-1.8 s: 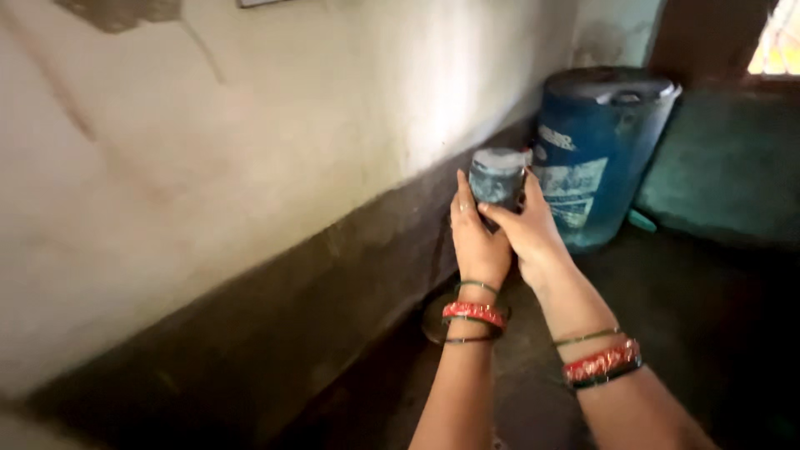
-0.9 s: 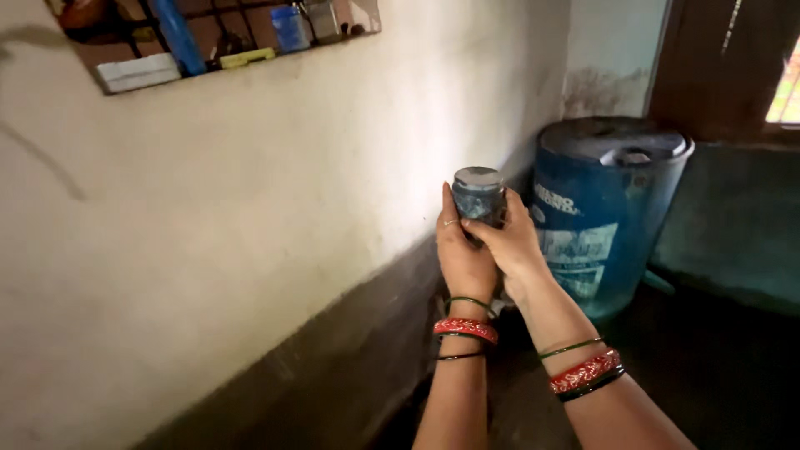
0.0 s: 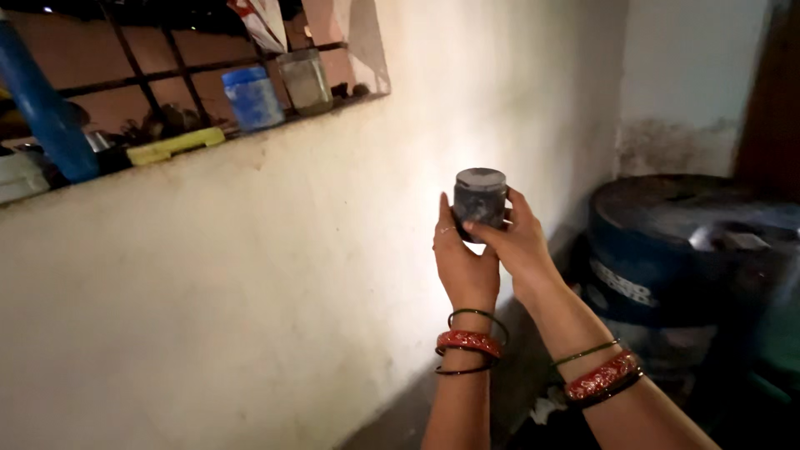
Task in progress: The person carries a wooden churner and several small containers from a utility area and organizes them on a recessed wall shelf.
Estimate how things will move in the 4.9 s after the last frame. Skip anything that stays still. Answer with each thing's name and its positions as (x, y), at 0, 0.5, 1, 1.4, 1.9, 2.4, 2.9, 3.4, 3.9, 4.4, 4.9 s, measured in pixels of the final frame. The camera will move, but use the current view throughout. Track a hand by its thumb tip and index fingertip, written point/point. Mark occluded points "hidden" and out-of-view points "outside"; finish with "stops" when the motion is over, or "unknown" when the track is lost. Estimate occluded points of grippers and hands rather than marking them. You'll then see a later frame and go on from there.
dark grey lidded jar: (480, 204) (426, 129) (361, 46) (327, 4) (323, 10) (310, 15) (296, 28) stops
left hand: (492, 235)/(442, 197) (432, 169)/(386, 137) (356, 115)/(302, 60) (344, 99)/(300, 31) (326, 94)/(311, 46) (333, 106)/(308, 50) (330, 104)/(307, 52) (336, 114)/(307, 52) (333, 145)/(305, 61) (328, 161)/(295, 80) (325, 166)/(292, 80)
right hand: (469, 226)/(493, 190) (409, 165)/(424, 130) (327, 78)/(350, 40) (299, 35)/outside (317, 61)/(341, 19) (319, 71)/(336, 36) (323, 88)/(333, 69) (321, 87)/(327, 65) (321, 95)/(323, 66) (336, 106)/(301, 58) (329, 109)/(301, 62)

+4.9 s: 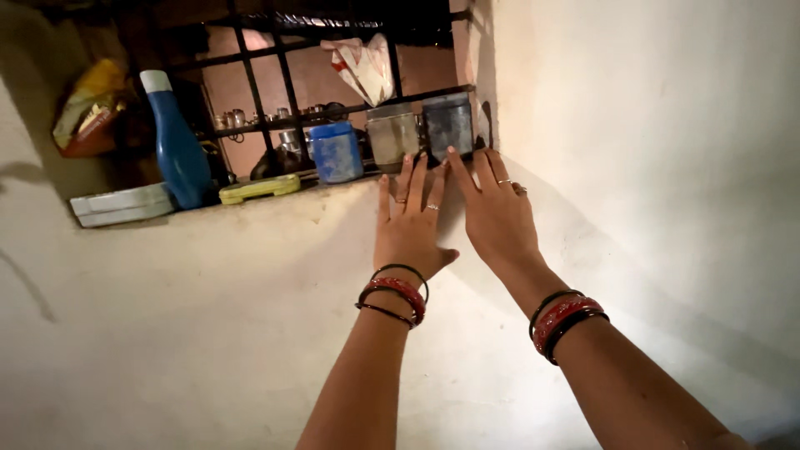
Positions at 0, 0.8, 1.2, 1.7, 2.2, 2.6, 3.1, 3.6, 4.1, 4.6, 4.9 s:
left hand: (455, 256)/(440, 166) (339, 271)/(298, 181) (331, 275)/(303, 192) (327, 274)/(294, 197) (325, 278)/(286, 184) (326, 280)/(289, 185) (330, 277)/(293, 185) (329, 265)/(298, 186) (300, 282)/(258, 202) (292, 291)/(252, 207) (253, 285)/(208, 223)
right hand: (477, 197)/(454, 149) (456, 200)/(455, 156) (306, 215)/(320, 164) (285, 198)/(306, 149) (331, 193)/(343, 150) (392, 159)/(399, 145) (357, 168)/(381, 128) (316, 216)/(324, 174) (319, 226)/(331, 180) (293, 226)/(300, 178) (206, 235)/(209, 194)

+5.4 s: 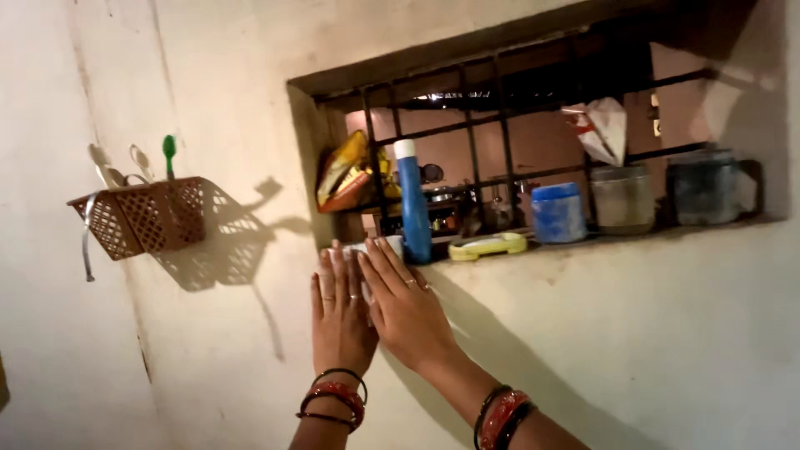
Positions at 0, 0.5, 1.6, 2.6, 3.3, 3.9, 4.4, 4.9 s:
left hand: (370, 292)/(351, 251) (407, 294)/(354, 248) (384, 327)/(347, 265) (218, 403)/(228, 387) outside outside outside outside
right hand: (373, 296)/(365, 253) (407, 221)/(415, 177) (385, 328)/(378, 290) (250, 393)/(233, 358) outside outside outside outside

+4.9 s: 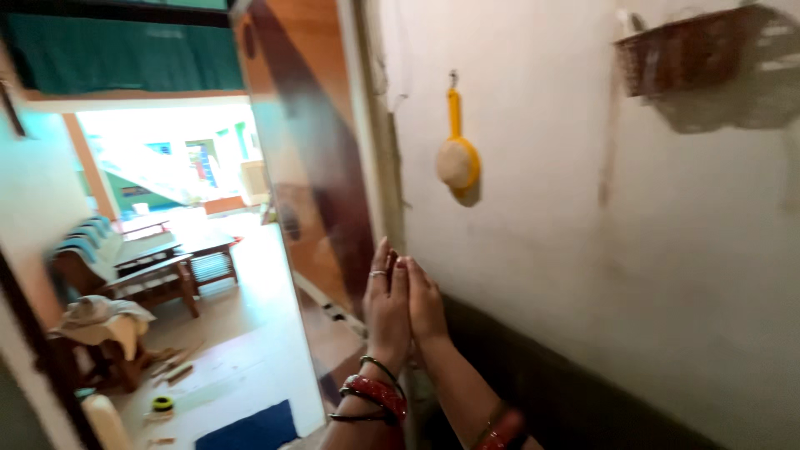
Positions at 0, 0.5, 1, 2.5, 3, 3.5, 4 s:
left hand: (401, 263)/(385, 240) (302, 294)/(322, 290) (263, 302)/(261, 288) (206, 255)/(200, 251) (197, 232)/(196, 233) (186, 233)/(183, 234) (168, 234)/(164, 237)
right hand: (412, 260)/(398, 254) (302, 284)/(288, 269) (253, 293)/(242, 278) (193, 252)/(189, 246) (188, 231)/(181, 227) (178, 227)/(168, 226) (161, 230)/(152, 230)

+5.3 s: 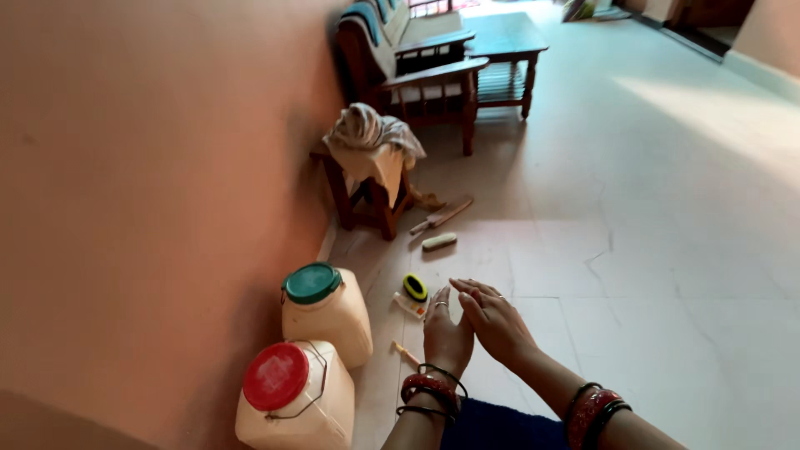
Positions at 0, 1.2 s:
left hand: (470, 299)/(446, 288) (429, 368)/(404, 351)
right hand: (464, 294)/(453, 280) (443, 372)/(434, 350)

